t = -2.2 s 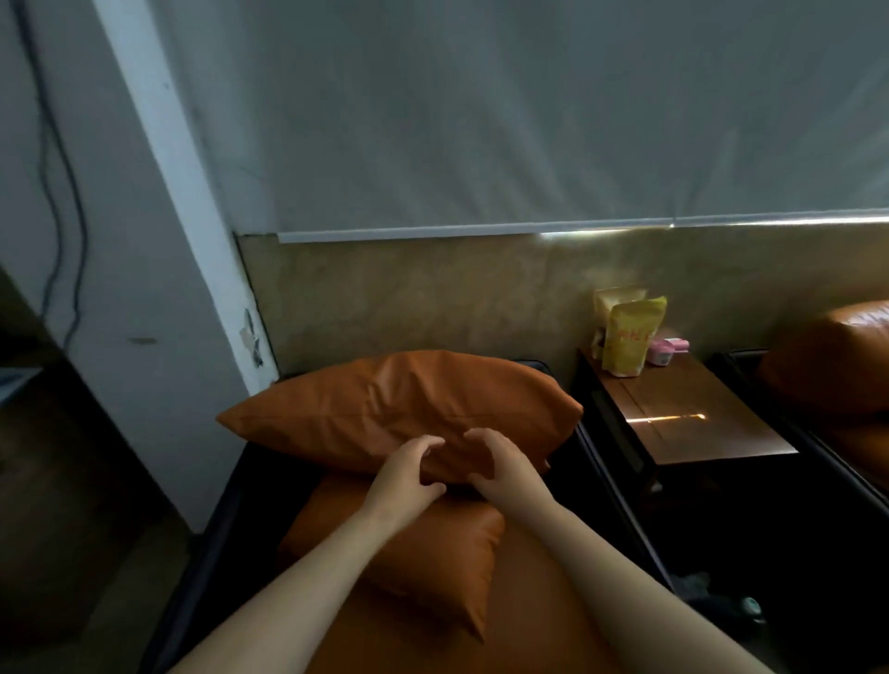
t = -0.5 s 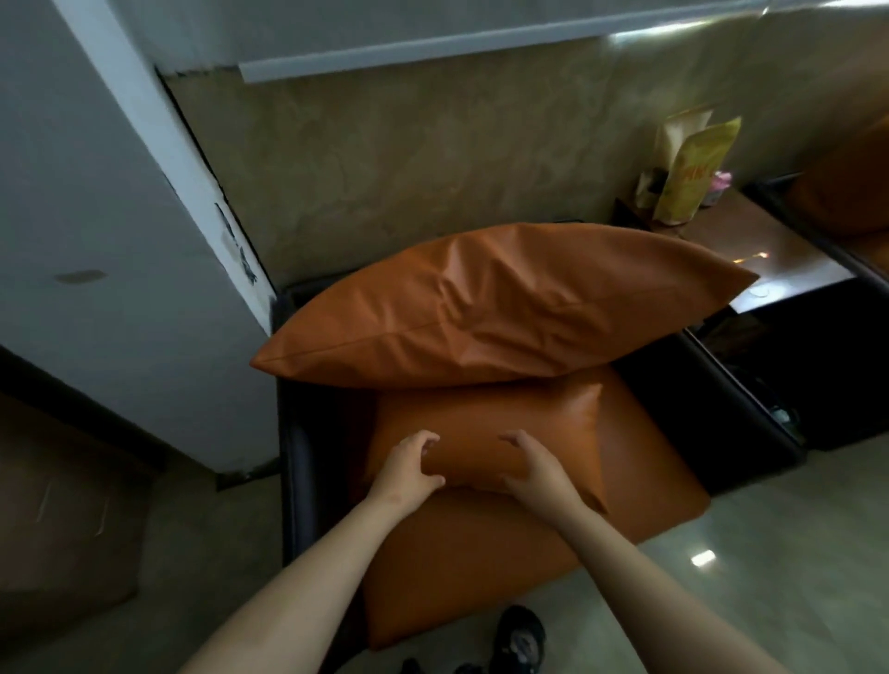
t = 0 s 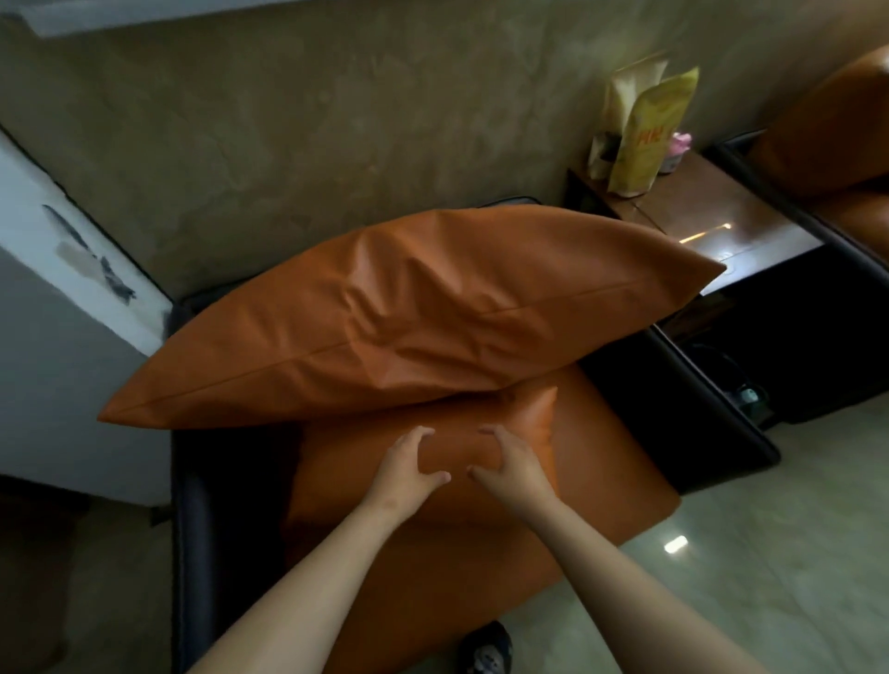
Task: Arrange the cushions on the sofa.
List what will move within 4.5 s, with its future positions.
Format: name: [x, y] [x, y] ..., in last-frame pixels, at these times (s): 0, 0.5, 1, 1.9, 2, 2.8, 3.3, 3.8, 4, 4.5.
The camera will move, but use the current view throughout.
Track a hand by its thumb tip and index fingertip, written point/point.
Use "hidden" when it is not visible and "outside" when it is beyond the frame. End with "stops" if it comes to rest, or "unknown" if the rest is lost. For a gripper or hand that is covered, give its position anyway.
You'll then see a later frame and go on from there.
small orange leather cushion: [424, 466] [415, 465] [415, 474] [401, 536] [405, 538] [407, 559] [392, 580] [361, 607] [367, 610] [371, 622]
left hand: [452, 470]/[435, 426] [508, 441]/[479, 399] [500, 460]/[480, 410] [455, 563]/[447, 505] [460, 545]/[441, 492] [446, 501]/[377, 469] [377, 526]/[314, 505] [324, 603]/[256, 594] [342, 611]/[267, 604] [374, 596]/[274, 602]
right hand: [467, 464]/[479, 424] [504, 445]/[552, 424] [505, 460]/[553, 454] [471, 570]/[542, 566] [486, 545]/[557, 535] [438, 485]/[466, 477] [388, 533]/[442, 515] [343, 592]/[403, 587] [343, 602]/[405, 585] [385, 545]/[419, 528]

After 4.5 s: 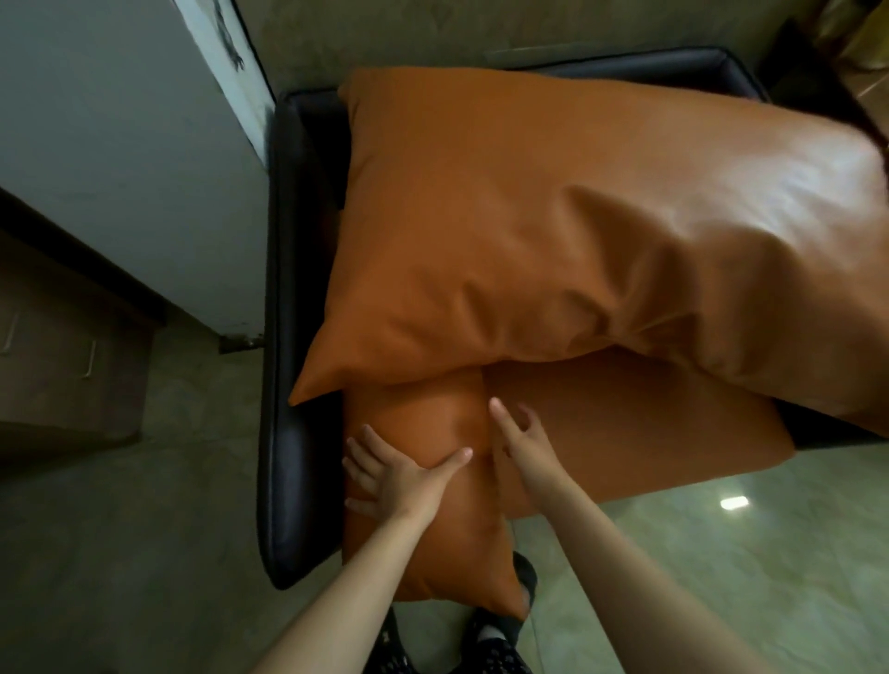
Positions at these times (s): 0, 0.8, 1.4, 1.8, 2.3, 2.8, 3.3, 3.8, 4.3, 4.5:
large orange leather cushion: [597, 229] [621, 228] [604, 151] [598, 171] [589, 192] [571, 210] stops
small orange leather cushion: [431, 479] [430, 477] [414, 433] [416, 442] [415, 450] [416, 449] [414, 445] [410, 442] [408, 473] [410, 467]
left hand: [468, 445]/[359, 425] [512, 440]/[396, 395] [456, 447]/[358, 395] [453, 444]/[360, 393] [446, 442]/[359, 392] [447, 442]/[361, 393] [441, 440]/[356, 394] [397, 445]/[341, 423] [402, 449]/[347, 443] [406, 439]/[337, 440]
right hand: [492, 397]/[514, 398] [565, 323]/[561, 321] [551, 208]/[548, 209] [522, 269]/[532, 234] [512, 303]/[525, 277] [458, 374]/[480, 394] [426, 419]/[456, 440] [414, 440]/[464, 420] [405, 462]/[449, 443] [393, 455]/[468, 418]

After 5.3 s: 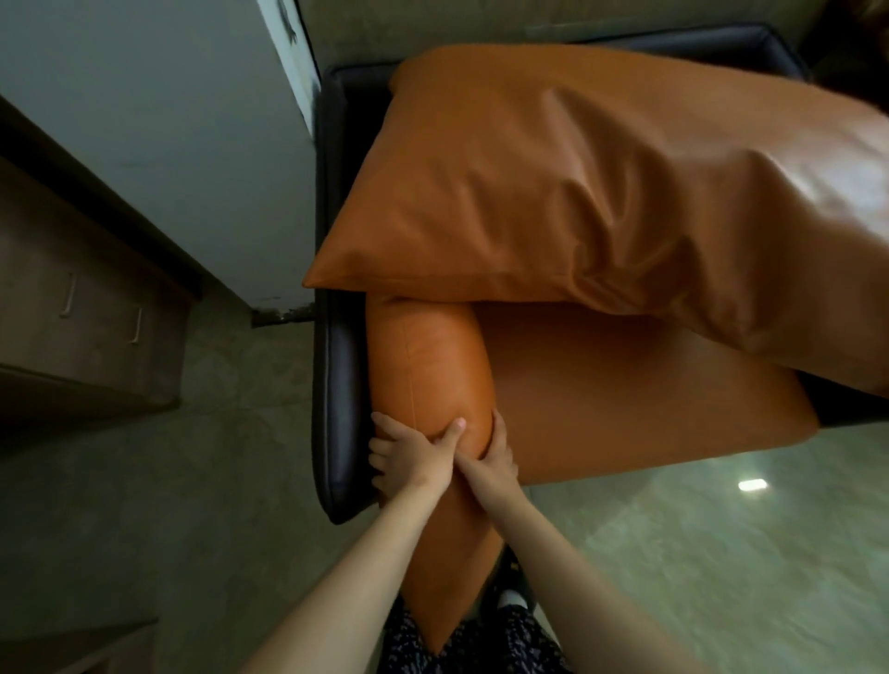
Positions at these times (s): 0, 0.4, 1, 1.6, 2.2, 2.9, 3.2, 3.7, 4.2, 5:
large orange leather cushion: [611, 188] [611, 188] [611, 188] [611, 188] [574, 205] [550, 151] [547, 102] [538, 127] [545, 139] [546, 192]
small orange leather cushion: [435, 445] [435, 443] [434, 455] [449, 384] [449, 384] hidden hidden hidden hidden hidden
left hand: [461, 417]/[368, 413] [439, 425]/[369, 411] [466, 421]/[411, 388] [735, 348]/[662, 279] [803, 314]/[787, 192] [770, 149]/[777, 7] [724, 17]/outside [720, 14]/outside outside outside
right hand: [446, 432]/[496, 408] [442, 438]/[500, 409] [476, 431]/[543, 393] [786, 342]/[865, 292] [814, 321]/[877, 260] [837, 103]/outside outside [839, 17]/outside outside outside

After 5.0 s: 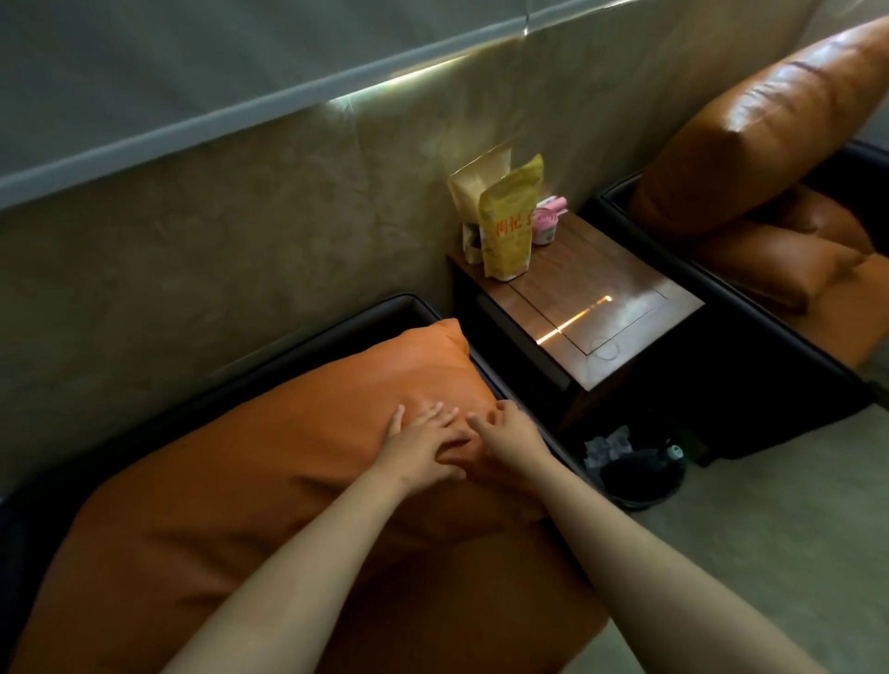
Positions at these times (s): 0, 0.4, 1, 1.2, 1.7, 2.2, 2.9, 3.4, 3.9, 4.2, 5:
large orange leather cushion: [285, 493] [276, 509] [241, 558] [249, 573] [311, 571] stops
small orange leather cushion: hidden hidden [348, 421] [348, 421] [348, 421] [348, 421] [353, 423] [366, 426] [482, 441] [498, 471] [497, 480]
left hand: [466, 469]/[474, 427] [425, 443]/[427, 444] [381, 596]/[379, 598] [388, 632]/[392, 629] [360, 512]/[355, 484] [375, 431]/[348, 401] [376, 437]/[348, 381] [375, 460]/[358, 402] [467, 477]/[462, 408] [479, 526]/[488, 446] [470, 469]/[482, 391]
right hand: [465, 414]/[497, 402] [437, 401]/[478, 387] [427, 528]/[491, 517] [427, 565]/[488, 559] [398, 508]/[440, 488] [396, 420]/[425, 400] [400, 402]/[436, 411] [409, 432]/[450, 430] [514, 484]/[563, 487] [534, 549]/[584, 551] [486, 444]/[536, 379]

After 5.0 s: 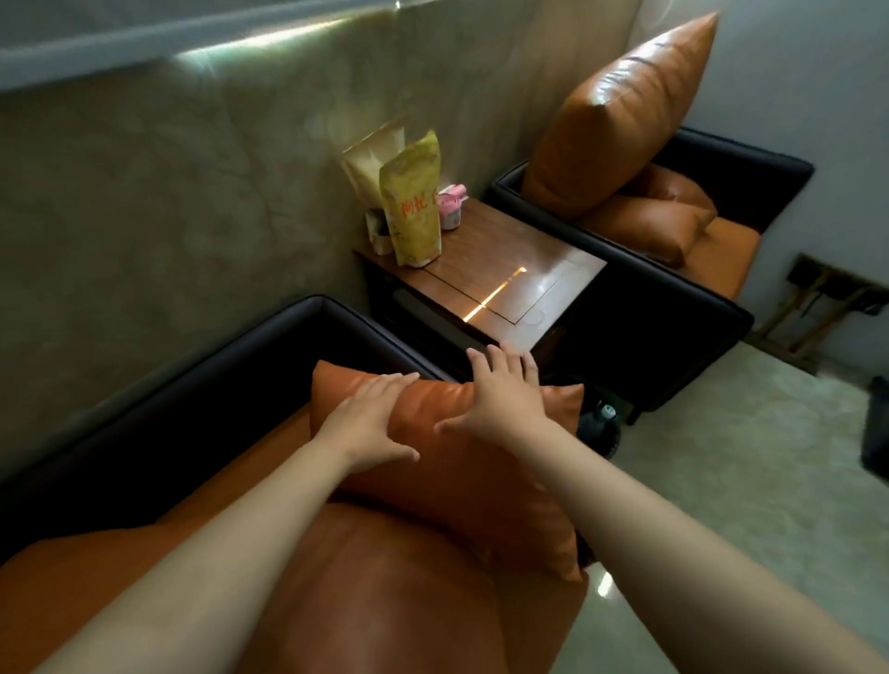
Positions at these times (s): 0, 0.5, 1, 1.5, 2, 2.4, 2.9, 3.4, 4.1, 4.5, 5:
large orange leather cushion: [271, 611] [271, 611] [271, 611] [271, 611] [271, 611] outside outside outside outside outside outside
small orange leather cushion: [451, 459] [453, 468] [487, 498] [485, 502] [487, 529] [487, 529] [487, 529] [487, 529] [489, 537] [488, 557] [487, 553]
left hand: [420, 455]/[417, 367] [424, 474]/[446, 379] [483, 514]/[497, 430] [473, 525]/[478, 430] outside/[396, 615] outside/[394, 649] outside outside/[418, 607] [513, 585]/[491, 495] [519, 638]/[521, 567] [489, 570]/[483, 498]
right hand: [432, 421]/[473, 342] [458, 472]/[498, 420] [517, 528]/[554, 479] [498, 542]/[538, 467] outside/[447, 595] outside/[494, 665] outside [442, 666]/[511, 671] [442, 647]/[486, 667] outside [547, 622]/[626, 672]

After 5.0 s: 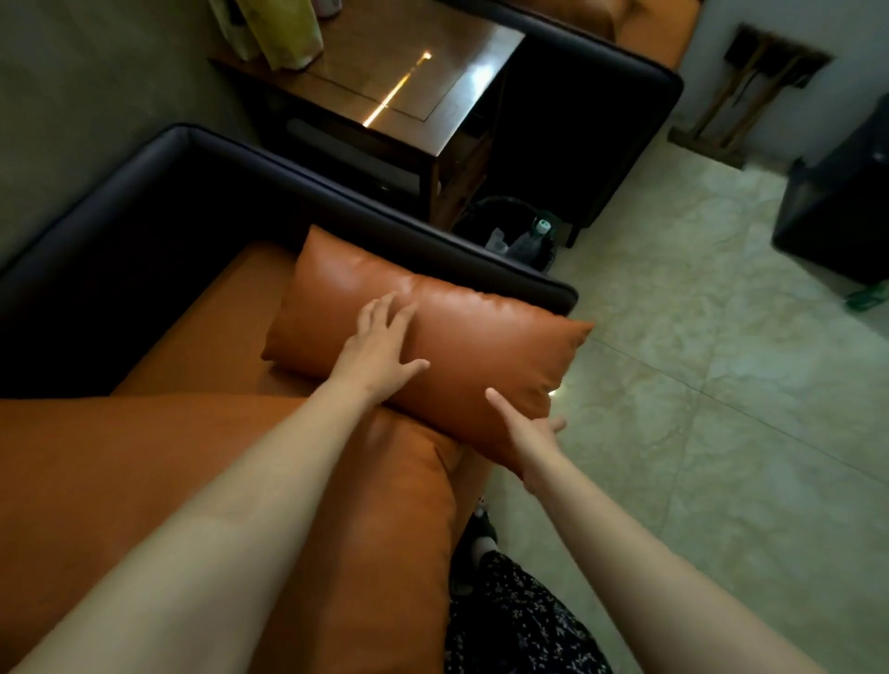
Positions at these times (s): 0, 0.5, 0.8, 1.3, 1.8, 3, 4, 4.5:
large orange leather cushion: [174, 535] [174, 535] [174, 535] [174, 535] [174, 535] [174, 535] [134, 575] [130, 523]
small orange leather cushion: [424, 347] [427, 349] [431, 344] [430, 324] [433, 327] [425, 321] [395, 364] [395, 364]
left hand: [425, 358]/[410, 297] [422, 351]/[444, 258] [424, 350]/[443, 274] [430, 348]/[448, 270] [425, 362]/[474, 276] [390, 372]/[419, 277] outside [96, 621]/[35, 491]
right hand: [484, 387]/[560, 416] [507, 323]/[596, 317] [521, 331]/[574, 341] [529, 336]/[584, 321] [531, 366]/[600, 345] [463, 380]/[504, 300] outside/[160, 640] [166, 589]/[218, 448]

